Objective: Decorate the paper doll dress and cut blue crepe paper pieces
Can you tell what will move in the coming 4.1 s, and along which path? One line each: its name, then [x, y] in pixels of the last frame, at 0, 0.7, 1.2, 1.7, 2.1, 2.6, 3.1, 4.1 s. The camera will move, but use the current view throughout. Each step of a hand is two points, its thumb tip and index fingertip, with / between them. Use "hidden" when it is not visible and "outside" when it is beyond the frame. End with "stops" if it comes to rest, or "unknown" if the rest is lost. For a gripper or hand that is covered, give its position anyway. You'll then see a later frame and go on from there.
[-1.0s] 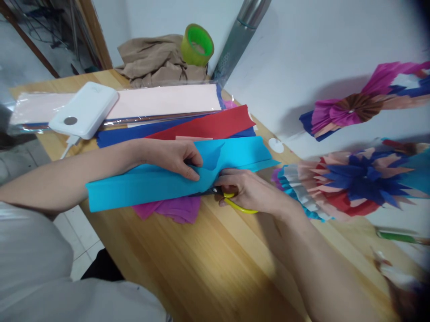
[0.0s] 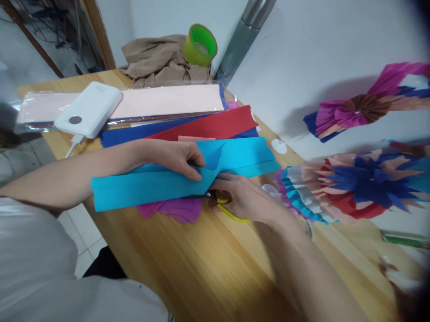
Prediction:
scissors with red and yellow handles: [216, 199] [212, 202] [209, 206] [205, 207] [202, 207] [201, 209] [202, 216] [197, 211]
left hand: [202, 184]/[185, 168] [203, 183]/[185, 166] [203, 185]/[185, 169] [202, 185]/[185, 170] [200, 184]/[187, 175] [202, 183]/[187, 175] [211, 192]/[191, 179] [172, 200]/[156, 181]
right hand: [216, 200]/[205, 196] [214, 205]/[201, 201] [212, 205]/[197, 204] unknown

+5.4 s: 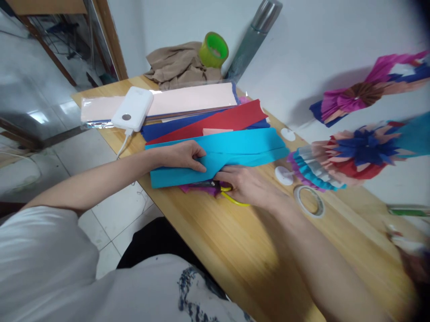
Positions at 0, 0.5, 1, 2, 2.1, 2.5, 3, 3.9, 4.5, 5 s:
large light blue crepe paper sheet: [215, 157] [214, 157] [213, 157] [214, 156] [219, 160] [245, 179] [265, 186] [276, 214] [276, 221] [282, 224]
scissors with red and yellow handles: [219, 186] [214, 186] [214, 186] [210, 189] [216, 195] [260, 226] [297, 253] outside outside outside
left hand: [207, 172]/[190, 159] [207, 173]/[190, 161] [206, 173]/[189, 161] [195, 177]/[183, 163] [201, 181]/[188, 167] [241, 212]/[225, 197] [273, 230]/[262, 222] [290, 284]/[273, 257] [281, 299]/[268, 268] [283, 291]/[272, 268]
right hand: [216, 188]/[212, 186] [209, 194]/[206, 185] [212, 185]/[211, 184] [202, 193]/[211, 191] [208, 199]/[214, 195] [258, 235]/[251, 220] [295, 251]/[292, 248] outside outside outside

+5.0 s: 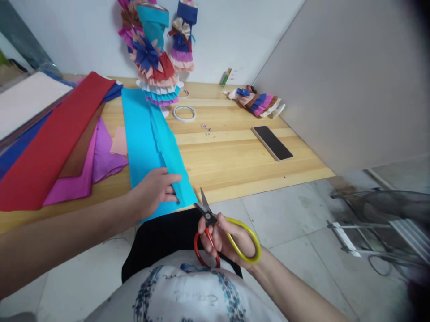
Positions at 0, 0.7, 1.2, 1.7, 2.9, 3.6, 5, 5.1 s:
large light blue crepe paper sheet: [154, 148] [152, 150] [151, 147] [149, 147] [144, 143] [129, 138] hidden [49, 149]
scissors with red and yellow handles: [215, 227] [201, 226] [202, 222] [200, 222] [202, 200] [196, 158] [211, 127] [214, 126]
left hand: [187, 178]/[179, 175] [174, 189]/[171, 185] [171, 188]/[162, 182] [176, 188]/[164, 184] [171, 186]/[160, 187] [170, 181]/[164, 181] unknown
right hand: [218, 211]/[201, 232] [207, 205]/[187, 226] [206, 204]/[191, 222] [201, 205]/[186, 226] [193, 192]/[193, 210] [179, 171]/[187, 168] [204, 137]/[200, 130] [206, 134]/[203, 128]

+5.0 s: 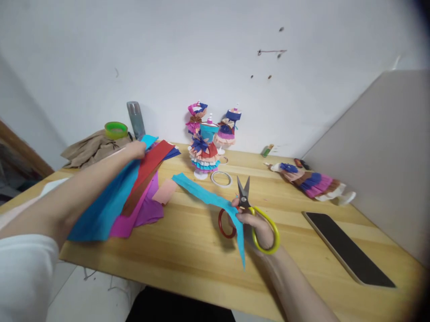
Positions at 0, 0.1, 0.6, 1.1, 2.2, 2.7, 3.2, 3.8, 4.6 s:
scissors with red and yellow handles: [245, 211] [248, 210] [232, 202] [225, 214] [223, 222] stops
narrow light blue crepe paper strip: [218, 202] [224, 201] [213, 206] [184, 190] [226, 154] [218, 184] [216, 182] [214, 181] [210, 180]
right hand: [237, 216]/[234, 205] [240, 214]/[238, 204] [217, 210]/[218, 200] [217, 227]/[219, 208] [224, 158]/[223, 158] [219, 155]/[222, 155] [224, 150]/[229, 156] [226, 153]/[228, 153] [253, 150]/[242, 146]

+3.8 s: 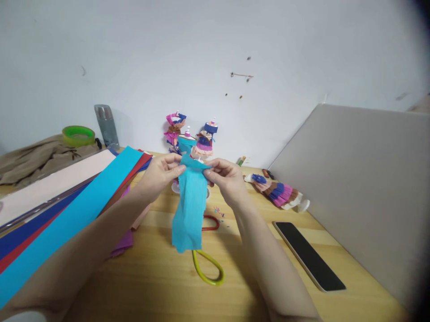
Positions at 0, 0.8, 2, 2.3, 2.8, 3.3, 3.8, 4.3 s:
narrow light blue crepe paper strip: [191, 204] [186, 202] [187, 209] [186, 208] [182, 209] [183, 213] [186, 213] [187, 213]
left hand: [191, 169]/[188, 166] [186, 166]/[185, 167] [187, 169]/[191, 168] [186, 174]/[190, 170] [191, 176]/[192, 167] [189, 178]/[189, 173] [186, 160]/[193, 164] [197, 177]/[190, 175]
right hand: [203, 172]/[205, 171] [229, 166]/[219, 162] [199, 175]/[201, 172] [200, 176]/[204, 174] [200, 175]/[201, 168] [217, 163]/[198, 169] [203, 174]/[203, 183] [202, 175]/[205, 179]

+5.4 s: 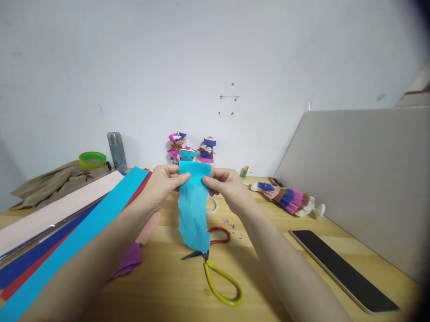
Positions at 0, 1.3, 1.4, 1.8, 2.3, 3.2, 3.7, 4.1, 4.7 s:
narrow light blue crepe paper strip: [193, 204] [203, 199] [202, 201] [204, 206] [208, 209] [201, 202] [201, 199] [199, 195] [212, 201]
left hand: [197, 175]/[194, 179] [186, 180]/[192, 175] [184, 180]/[190, 174] [197, 174]/[190, 192] [198, 178]/[187, 191] [199, 183]/[196, 191] [199, 183]/[195, 190] [196, 182]/[193, 182] [193, 187]/[198, 178]
right hand: [202, 178]/[208, 187] [211, 179]/[209, 172] [214, 178]/[208, 174] [210, 175]/[203, 180] [198, 181]/[199, 184] [201, 176]/[205, 183] [200, 177]/[207, 185] [202, 176]/[204, 182] [206, 177]/[203, 173]

